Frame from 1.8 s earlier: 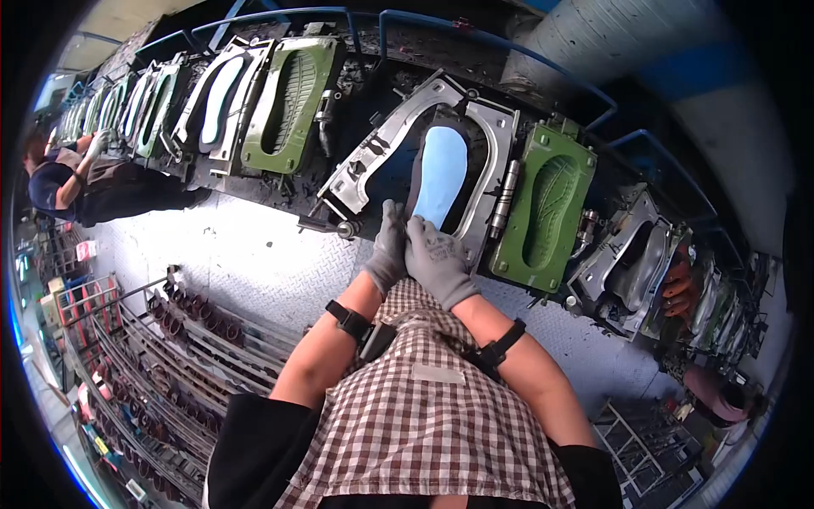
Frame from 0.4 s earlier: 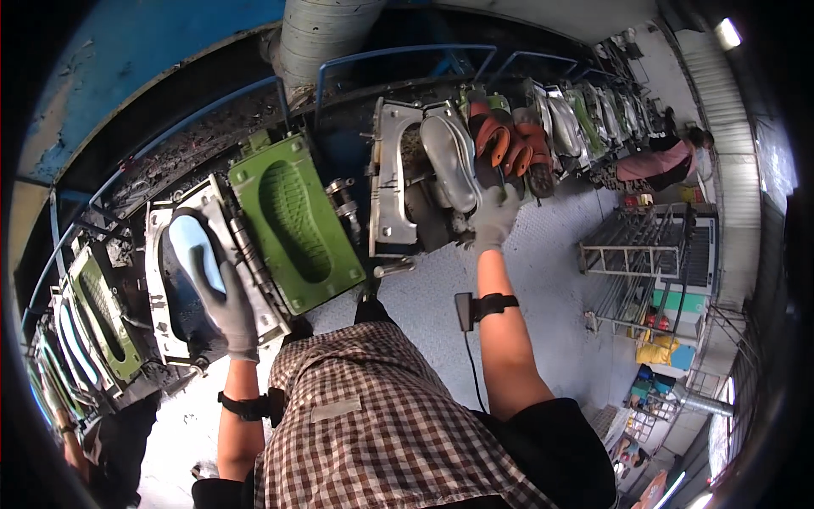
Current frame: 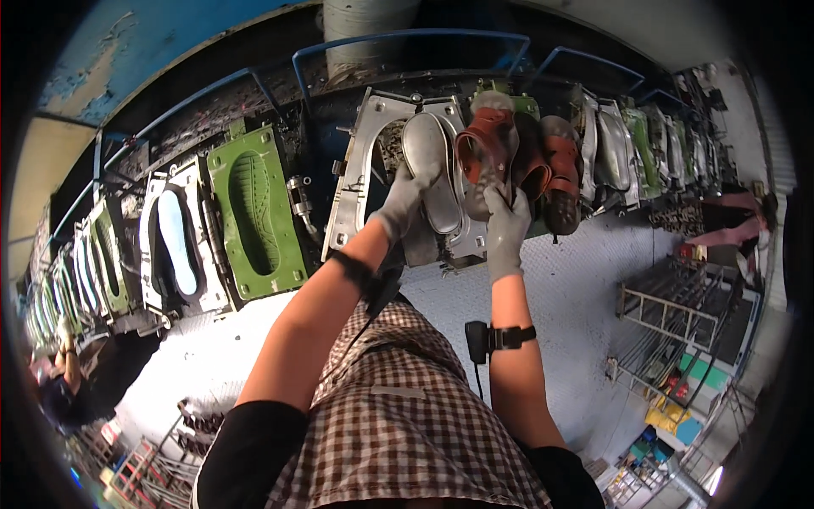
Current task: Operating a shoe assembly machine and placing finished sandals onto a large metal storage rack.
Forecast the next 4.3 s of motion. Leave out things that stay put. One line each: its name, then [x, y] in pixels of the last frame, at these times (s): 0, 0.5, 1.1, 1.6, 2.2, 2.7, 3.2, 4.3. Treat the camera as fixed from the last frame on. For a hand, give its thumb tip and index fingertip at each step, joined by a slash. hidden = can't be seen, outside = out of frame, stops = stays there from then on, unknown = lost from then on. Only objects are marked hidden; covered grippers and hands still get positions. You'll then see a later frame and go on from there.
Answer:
brown sandal with blue underside: [490, 150] [453, 125] [430, 168] [425, 205] [440, 178] [425, 181] stops
brown sandal with blue underside: [532, 165] [532, 165] [532, 165] [532, 165] [532, 165] [542, 167] [626, 170] [616, 175]
brown sandal with blue underside: [561, 173] [561, 173] [561, 173] [561, 173] [561, 173] [548, 176] [646, 154] [646, 154]
left hand: [435, 167]/[426, 161] [428, 192]/[422, 181] [441, 261]/[431, 239] [423, 184]/[405, 169] [432, 152]/[403, 132] [514, 178]/[496, 146] [606, 180]/[587, 159] [595, 191]/[598, 188]
right hand: [492, 187]/[493, 182] [430, 186]/[419, 171] [416, 235]/[409, 226] [437, 208]/[448, 184] [454, 179]/[454, 146] [574, 201]/[589, 178] [621, 203]/[612, 190] [618, 217]/[615, 205]

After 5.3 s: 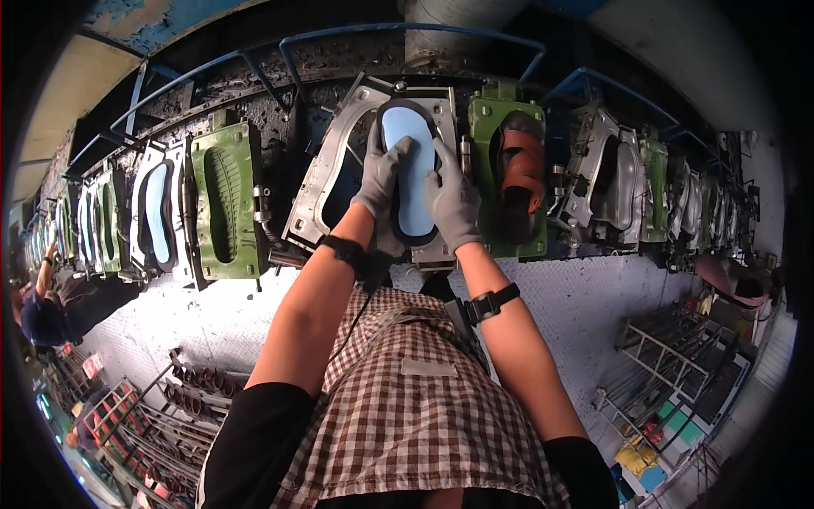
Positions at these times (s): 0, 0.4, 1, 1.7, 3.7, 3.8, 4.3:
brown sandal with blue underside: [519, 176] [519, 176] [647, 200] [619, 159] [635, 191] stops
silver hinged mold frame: [582, 165] [582, 165] [582, 165] [582, 165] [575, 160] [567, 158] [514, 124]
left hand: [418, 141]/[397, 117] [507, 192]/[492, 151] [617, 188]/[604, 169] [594, 260]/[580, 242] [561, 200]/[561, 195] [549, 205]/[547, 199] [521, 368]/[511, 364]
right hand: [437, 174]/[446, 144] [533, 214]/[556, 188] [657, 228]/[656, 224] [619, 197]/[618, 186] [634, 218]/[635, 205] [637, 223]/[636, 211] [630, 236]/[626, 220]

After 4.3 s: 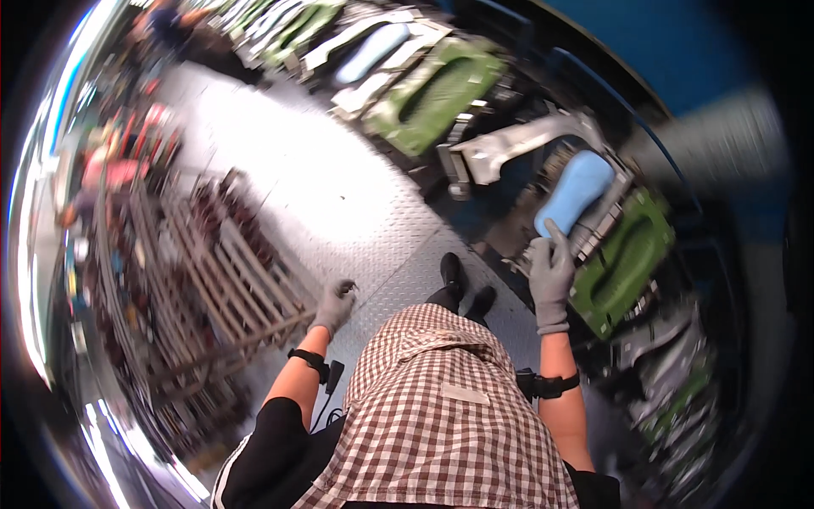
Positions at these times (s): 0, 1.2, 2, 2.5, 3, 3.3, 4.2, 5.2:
brown sandal with blue underside: hidden [245, 251] [278, 267] [271, 249] [239, 190] [280, 128] [678, 384] [716, 434]
brown sandal with blue underside: hidden [239, 243] [273, 257] [277, 235] [254, 193] [295, 147] [661, 421] [706, 452]
brown sandal with blue underside: hidden [231, 232] [255, 243] [258, 202] [237, 133] [337, 114] [633, 460] [701, 463]
brown sandal with blue underside: hidden [227, 223] [243, 201] [256, 186] [245, 113] [358, 107] [621, 489] [695, 481]
left hand: [355, 294]/[353, 282] [270, 257]/[275, 263] [281, 256]/[287, 257] [287, 248]/[293, 251] [242, 198]/[249, 197] [279, 151]/[288, 138] [648, 393]/[657, 378] [694, 451]/[695, 439]
right hand: [540, 242]/[546, 222] [270, 219]/[274, 213] [265, 238]/[264, 236] [281, 200]/[291, 196] [274, 152]/[288, 139] [383, 166]/[408, 148] [605, 464]/[610, 469] [674, 456]/[681, 446]

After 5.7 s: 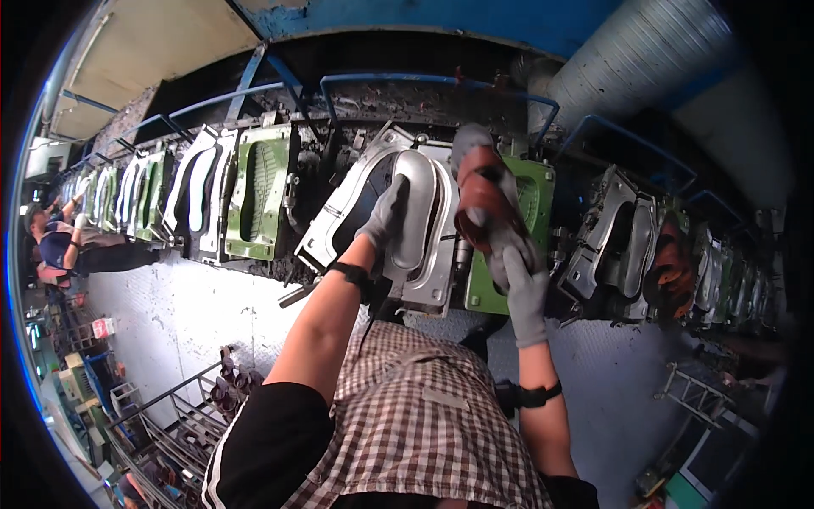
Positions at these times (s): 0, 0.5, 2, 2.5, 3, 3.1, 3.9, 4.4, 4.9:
brown sandal with blue underside: [486, 197] [399, 219] [428, 202] [431, 218] stops
brown sandal with blue underside: [668, 261] [668, 261] [672, 267] [677, 248] [653, 238] [633, 249] [638, 262] [649, 261] [649, 261]
brown sandal with blue underside: [694, 296] [694, 296] [694, 296] [694, 296] [694, 296] [694, 296] [694, 296] [691, 297] [731, 299]
left hand: [401, 177]/[413, 189] [371, 243]/[405, 250] [432, 217]/[406, 186] [626, 248]/[626, 237] [614, 307]/[608, 294] [605, 313]/[603, 298] [633, 245]/[623, 238] [577, 361]/[571, 338] [679, 273]/[675, 267]
right hand: [509, 250]/[509, 237] [391, 272]/[387, 254] [651, 292]/[657, 306] [675, 283]/[674, 270] [632, 271]/[630, 260] [618, 298]/[615, 289] [637, 269]/[643, 252] [686, 309]/[709, 298] [732, 311]/[740, 303]

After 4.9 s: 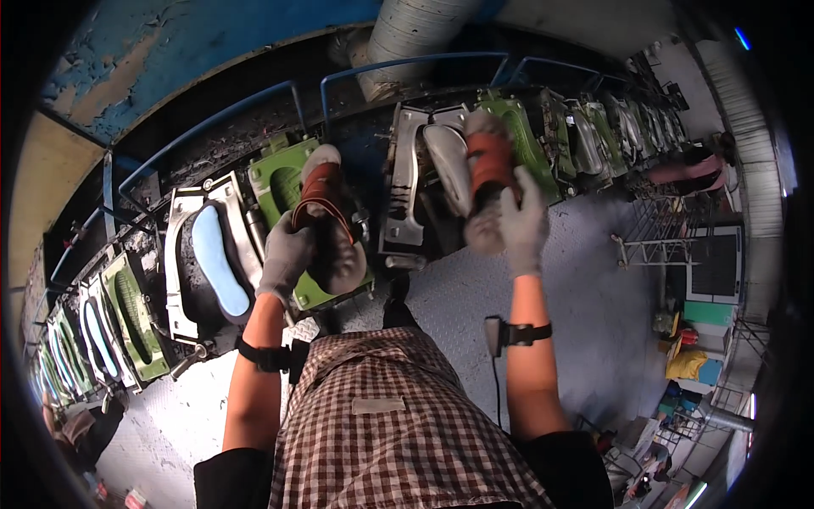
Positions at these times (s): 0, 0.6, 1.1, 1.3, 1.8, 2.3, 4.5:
brown sandal with blue underside: [327, 216] [492, 158] [447, 151] [446, 179] [448, 189] [462, 166] [458, 168]
brown sandal with blue underside: [488, 176] [541, 139] [541, 139] [541, 139] [541, 139] [541, 139] [560, 169]
left hand: [313, 223]/[315, 216] [416, 152]/[426, 160] [418, 215]/[446, 210] [415, 224]/[447, 213] [452, 166]/[423, 153] [450, 145]/[415, 135] [573, 151]/[557, 147]
right hand: [507, 190]/[521, 168] [512, 182]/[509, 168] [460, 194]/[453, 183] [458, 233]/[455, 221] [453, 203]/[455, 189] [476, 169]/[475, 142] [580, 163]/[578, 149]

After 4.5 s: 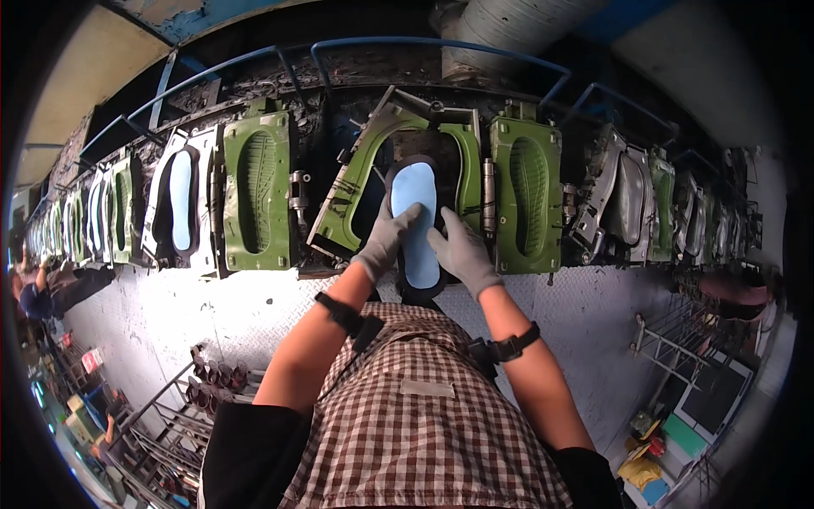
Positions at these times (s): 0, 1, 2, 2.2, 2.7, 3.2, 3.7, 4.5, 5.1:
brown sandal with blue underside: [416, 227] [173, 196] [173, 196] [173, 196] [173, 196] [173, 196] [173, 196] [173, 196] hidden
brown sandal with blue underside: hidden hidden [265, 429] [265, 429] [265, 429] [274, 431] [261, 422] [268, 370] [692, 269]
brown sandal with blue underside: hidden hidden [250, 430] [250, 430] [250, 430] [260, 432] [257, 410] [296, 372] [695, 272]
pair of brown sandals: hidden hidden [236, 418] [236, 418] [236, 418] [240, 422] [228, 380] [402, 344] [702, 277]
left hand: [415, 205]/[408, 191] [434, 268]/[412, 242] [292, 421]/[296, 417] [284, 420]/[288, 415] [280, 413]/[287, 409] [283, 431]/[291, 426] [282, 407]/[286, 405] [282, 373]/[268, 349] [676, 274]/[669, 264]
right hand: [432, 230]/[448, 206] [448, 225]/[440, 200] [256, 397]/[252, 388] [252, 399]/[249, 389] [243, 401]/[238, 398] [251, 424]/[252, 417] [236, 373]/[240, 361] [421, 337]/[428, 317] [684, 289]/[686, 289]

